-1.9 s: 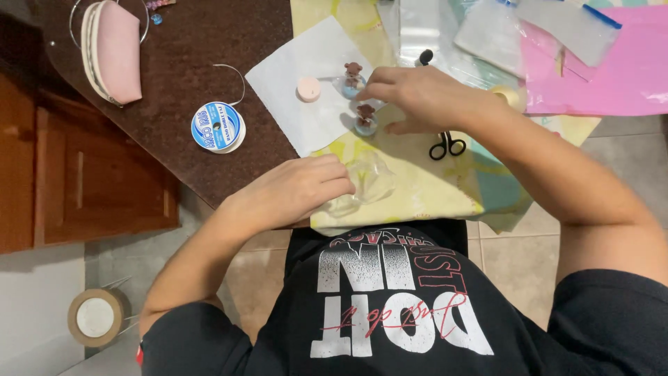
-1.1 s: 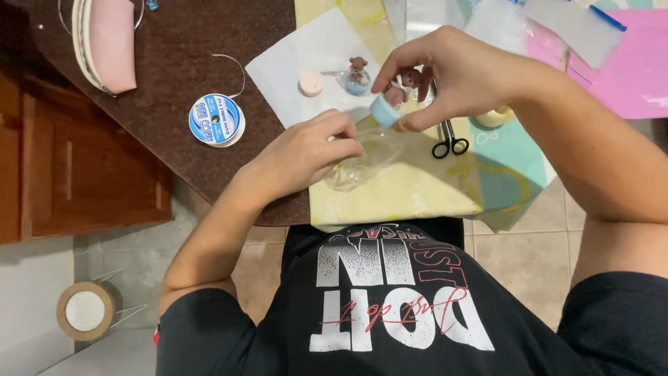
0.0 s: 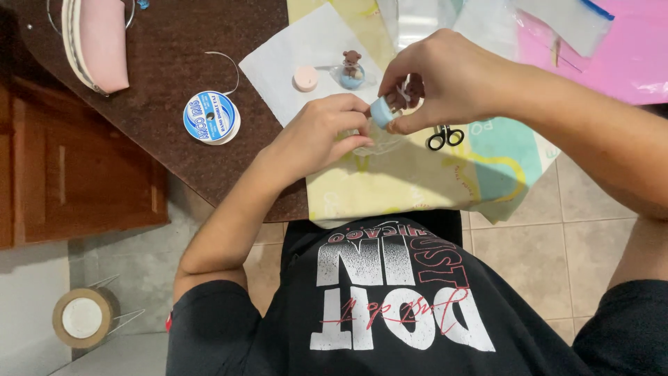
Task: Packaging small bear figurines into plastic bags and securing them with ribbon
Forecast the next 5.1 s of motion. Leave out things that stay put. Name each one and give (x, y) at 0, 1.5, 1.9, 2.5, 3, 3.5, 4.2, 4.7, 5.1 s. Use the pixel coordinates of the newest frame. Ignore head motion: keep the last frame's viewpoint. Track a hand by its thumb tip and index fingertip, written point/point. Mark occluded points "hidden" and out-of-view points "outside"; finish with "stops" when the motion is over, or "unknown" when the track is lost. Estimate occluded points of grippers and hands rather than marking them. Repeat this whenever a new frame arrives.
brown bear figurine on blue base: (395, 102) (366, 142) (374, 145) (382, 100) (375, 102) (368, 119) (366, 128) (367, 128) (372, 134)
small clear plastic bag: (376, 141) (346, 152) (345, 154) (364, 102) (373, 101) (370, 118) (367, 130) (369, 130) (374, 124)
left hand: (372, 142)/(365, 138) (379, 115)/(371, 113) (378, 111)/(366, 111) (353, 124)/(352, 89) (335, 113)/(346, 100) (340, 123)/(353, 110) (346, 128)/(355, 119) (347, 126)/(356, 117) (348, 132)/(357, 125)
right hand: (399, 127)/(387, 105) (374, 152)/(374, 137) (393, 145)/(363, 138) (400, 97)/(380, 102) (365, 121)/(377, 87) (365, 137)/(377, 109) (392, 129)/(380, 127) (390, 129)/(391, 127) (389, 110)/(392, 108)

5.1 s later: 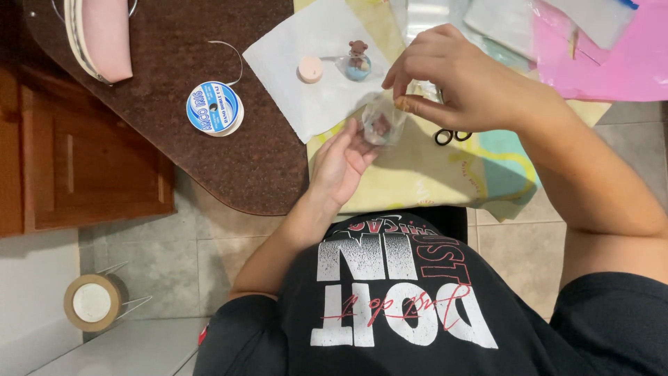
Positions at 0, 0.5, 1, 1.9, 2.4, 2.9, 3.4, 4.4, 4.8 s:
small clear plastic bag: (381, 118) (381, 125) (379, 127) (390, 120) (402, 117) (398, 120) (404, 119) (383, 113) (394, 114)
left hand: (354, 126)/(364, 118) (359, 128)/(366, 120) (361, 180)/(367, 155) (358, 132)/(364, 125) (391, 121)/(395, 103) (377, 124)/(380, 106) (417, 102)/(419, 91) (356, 128)/(359, 122) (371, 133)/(375, 102)
right hand: (396, 103)/(400, 101) (390, 104)/(384, 112) (389, 136)/(412, 141) (404, 136)/(413, 140) (421, 123)/(427, 104) (419, 117)/(429, 75) (414, 126)/(425, 127) (376, 98)/(386, 99) (422, 110)/(432, 47)

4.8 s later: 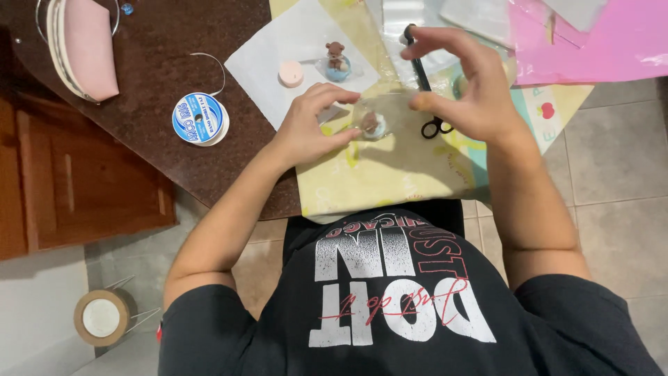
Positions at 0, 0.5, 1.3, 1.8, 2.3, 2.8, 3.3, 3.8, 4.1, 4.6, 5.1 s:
brown bear figurine on blue base: (372, 124) (372, 124) (368, 124) (308, 97) stops
small clear plastic bag: (380, 113) (382, 117) (380, 113) (316, 84) stops
roll of cream satin ribbon: (487, 79) (487, 79) (487, 79) (487, 79) (487, 79) (449, 100) (366, 145) (351, 134) (353, 139) (364, 154) (359, 159)
left hand: (359, 132)/(360, 101) (362, 114)/(361, 104) (358, 108)/(360, 101) (292, 81)/(293, 76) (238, 101)/(233, 103) (377, 158)/(369, 132) (377, 163)/(356, 117) (348, 138)/(337, 114) (350, 144)/(345, 123) (358, 155)/(358, 142) (362, 155)/(370, 118)
right hand: (403, 107)/(408, 44) (395, 126)/(409, 65) (407, 105)/(410, 107) (339, 64)/(342, 64) (485, 32)/(492, 25) (450, 112)/(454, 120) (402, 150)/(402, 129) (365, 209)/(362, 175) (382, 192)/(380, 187) (399, 181)/(394, 155) (390, 167)/(375, 153)

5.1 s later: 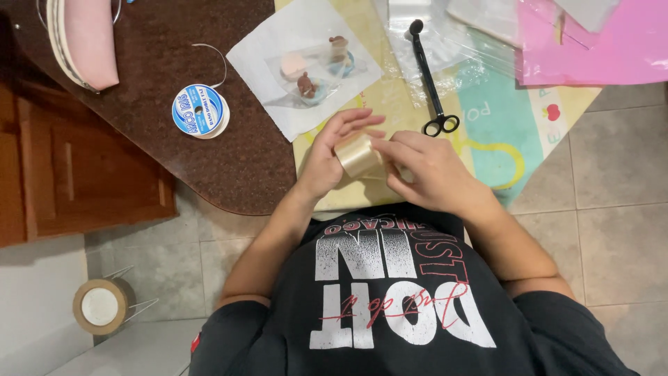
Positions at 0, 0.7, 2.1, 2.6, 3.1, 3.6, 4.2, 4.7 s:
black wick-trimmer scissors: (428, 78) (428, 78) (428, 78) (428, 78) (428, 78) (425, 65) (443, 71) (441, 132)
left hand: (361, 151)/(370, 113) (346, 164)/(359, 131) (375, 155)/(390, 130) (375, 149)/(390, 137) (378, 139)/(393, 131) (381, 132)/(397, 116) (378, 138)/(385, 120) (378, 144)/(394, 121)
right hand: (389, 164)/(374, 148) (410, 139)/(411, 103) (397, 84)/(401, 72) (435, 16)/(442, 13) (442, 5)/(453, 3) (433, 123)/(442, 100) (508, 114)/(495, 107) (514, 166)/(501, 151)

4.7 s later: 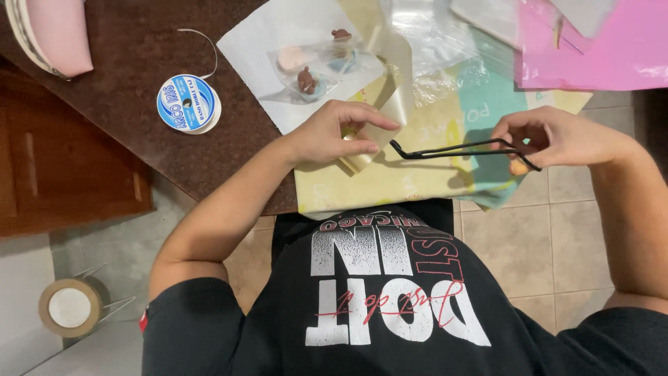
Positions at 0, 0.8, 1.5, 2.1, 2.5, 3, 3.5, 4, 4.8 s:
roll of cream satin ribbon: (357, 158) (355, 166) (353, 166) (354, 166) (353, 167) stops
black wick-trimmer scissors: (459, 149) (440, 149) (443, 152) (441, 152) (439, 151) (438, 149) (436, 148) (433, 146) (430, 150)
left hand: (378, 149)/(395, 127) (380, 159)/(399, 133) (378, 157)/(398, 131) (378, 160)/(399, 133) (379, 162)/(399, 134) stops
right hand: (509, 173)/(495, 156) (489, 165)/(479, 158) (491, 166)/(485, 163) (488, 166)/(486, 162) (486, 164)/(481, 161) (483, 164)/(476, 158) (480, 161)/(477, 157) (478, 160)/(470, 154) (478, 163)/(468, 155)

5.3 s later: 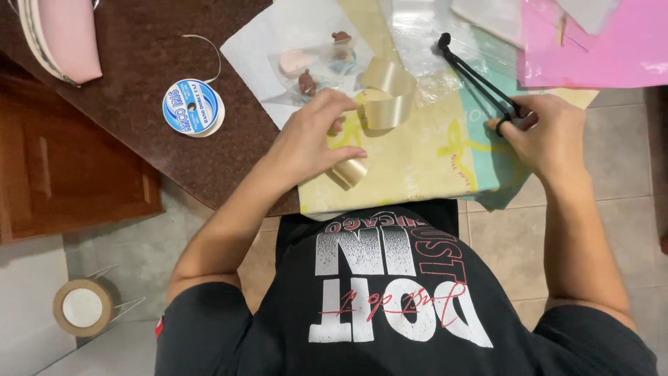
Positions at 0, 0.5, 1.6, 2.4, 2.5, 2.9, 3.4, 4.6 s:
roll of cream satin ribbon: (348, 171) (343, 172) outside stops
cream satin ribbon strip: (387, 96) (388, 103) (428, 117) (419, 185) (388, 245) (340, 146) (375, 177) (363, 167)
cream satin ribbon strip: hidden hidden hidden (478, 39) (499, 0) (392, 101) (407, 103) (407, 103)
left hand: (365, 156)/(358, 109) (341, 181)/(334, 138) (413, 104)/(415, 98) (388, 265)/(378, 268) (367, 282)/(364, 285) (335, 157)/(333, 148) (366, 195)/(369, 197) (341, 170)/(353, 180)
right hand: (499, 122)/(510, 102) (393, 137)/(390, 84) (413, 116)/(403, 101) outside outside (434, 77)/(445, 79) (406, 187)/(385, 141) (379, 155)/(378, 162)

